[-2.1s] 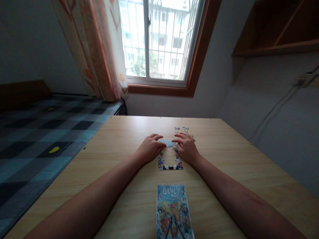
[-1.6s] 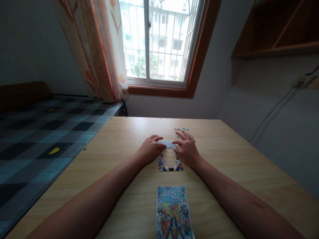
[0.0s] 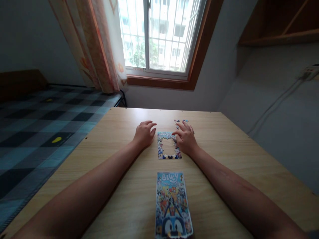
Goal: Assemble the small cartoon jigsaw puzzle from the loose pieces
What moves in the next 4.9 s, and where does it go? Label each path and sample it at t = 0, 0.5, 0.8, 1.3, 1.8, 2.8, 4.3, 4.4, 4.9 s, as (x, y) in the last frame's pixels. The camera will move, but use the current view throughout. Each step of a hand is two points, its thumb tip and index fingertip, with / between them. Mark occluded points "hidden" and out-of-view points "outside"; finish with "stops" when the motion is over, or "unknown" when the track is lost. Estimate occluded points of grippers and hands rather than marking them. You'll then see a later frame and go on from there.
left hand: (155, 129)/(156, 125) (152, 129)/(152, 128) (152, 128)/(149, 124) (136, 124)/(131, 119) (127, 124)/(121, 120) (127, 124)/(120, 121) (130, 124)/(127, 121) stops
right hand: (177, 136)/(172, 135) (178, 135)/(173, 127) (178, 137)/(172, 129) (201, 144)/(202, 133) (204, 139)/(206, 133) (201, 128)/(205, 125) (199, 129)/(197, 126) stops

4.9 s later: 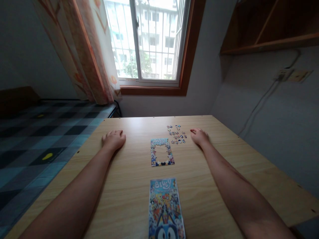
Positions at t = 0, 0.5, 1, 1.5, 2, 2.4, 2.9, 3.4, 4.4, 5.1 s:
light blue jigsaw piece: (179, 126) (179, 126) (179, 126) (179, 126) (179, 126) (181, 127) (187, 129) stops
right hand: (192, 133)/(190, 131) (192, 133)/(190, 131) (192, 133)/(190, 131) (187, 130)/(184, 128) (183, 127)/(181, 126) (184, 127)/(182, 127) (187, 129)/(188, 129) (187, 129)/(188, 129) (189, 127)/(190, 127) (189, 127)/(190, 127)

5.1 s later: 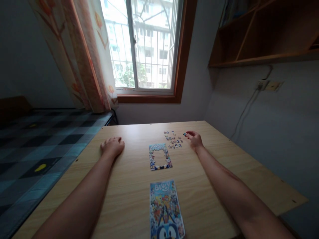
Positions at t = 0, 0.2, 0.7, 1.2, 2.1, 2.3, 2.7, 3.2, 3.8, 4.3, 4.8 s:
light blue jigsaw piece: (185, 134) (183, 136) (172, 140) (161, 150) (161, 156) (161, 159) (162, 160) (162, 160) (162, 160) (163, 163) (162, 165)
left hand: (123, 141)/(120, 138) (122, 140)/(120, 139) (137, 148)/(134, 143) (157, 155)/(158, 151) (161, 158)/(161, 156) (161, 160)/(161, 159) (161, 161)/(161, 160) (161, 161)/(161, 161) (161, 161)/(161, 160) (159, 164)/(162, 153) (159, 165)/(162, 154)
right hand: (185, 132)/(186, 133) (184, 135)/(184, 135) (174, 140)/(173, 139) (162, 151)/(162, 148) (163, 156)/(162, 157) (163, 161)/(162, 161) (164, 161)/(162, 163) (164, 161)/(163, 163) (164, 161)/(163, 163) (166, 163)/(164, 166) (166, 165)/(163, 168)

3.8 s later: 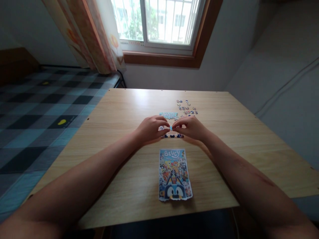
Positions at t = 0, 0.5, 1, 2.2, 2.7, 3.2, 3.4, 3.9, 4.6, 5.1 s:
left hand: (170, 129)/(170, 129) (168, 132)/(171, 121) (167, 132)/(171, 123) (164, 130)/(171, 130) (158, 131)/(172, 134) (158, 129)/(171, 130) (154, 121)/(165, 121) (151, 118)/(160, 117) stops
right hand: (173, 129)/(172, 131) (174, 132)/(172, 134) (174, 133)/(171, 136) (187, 112)/(185, 113) (205, 106)/(201, 106) (203, 110)/(199, 108) (200, 112)/(194, 110) (188, 116)/(188, 113) (193, 119)/(188, 117) (193, 120)/(189, 119)

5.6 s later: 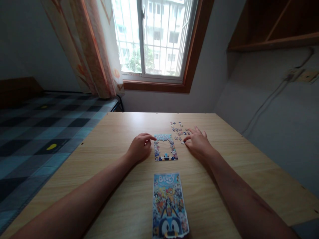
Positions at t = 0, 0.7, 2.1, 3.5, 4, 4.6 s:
white and navy jigsaw piece: (184, 143) (184, 146) (167, 150) (170, 151) (169, 156) (170, 156)
left hand: (148, 142)/(156, 141) (148, 142)/(157, 141) (165, 151)/(165, 152) (164, 154)/(166, 154) (163, 158)/(167, 160) (163, 157)/(167, 159)
right hand: (186, 143)/(184, 142) (187, 147)/(185, 147) (169, 150)/(170, 148) (174, 152)/(171, 155) (173, 155)/(170, 158) (173, 155)/(170, 158)

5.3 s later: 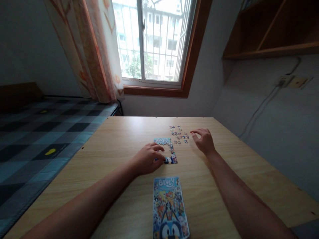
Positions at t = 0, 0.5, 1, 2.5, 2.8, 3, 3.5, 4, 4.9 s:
dark-patterned jigsaw piece: (179, 126) (179, 126) (179, 126) (178, 126) (183, 127) (186, 128) stops
left hand: (162, 161)/(167, 163) (153, 145)/(159, 144) (149, 143)/(155, 142) stops
right hand: (192, 134)/(189, 134) (190, 137)/(187, 134) (184, 141)/(185, 133) (182, 125)/(180, 128) unknown

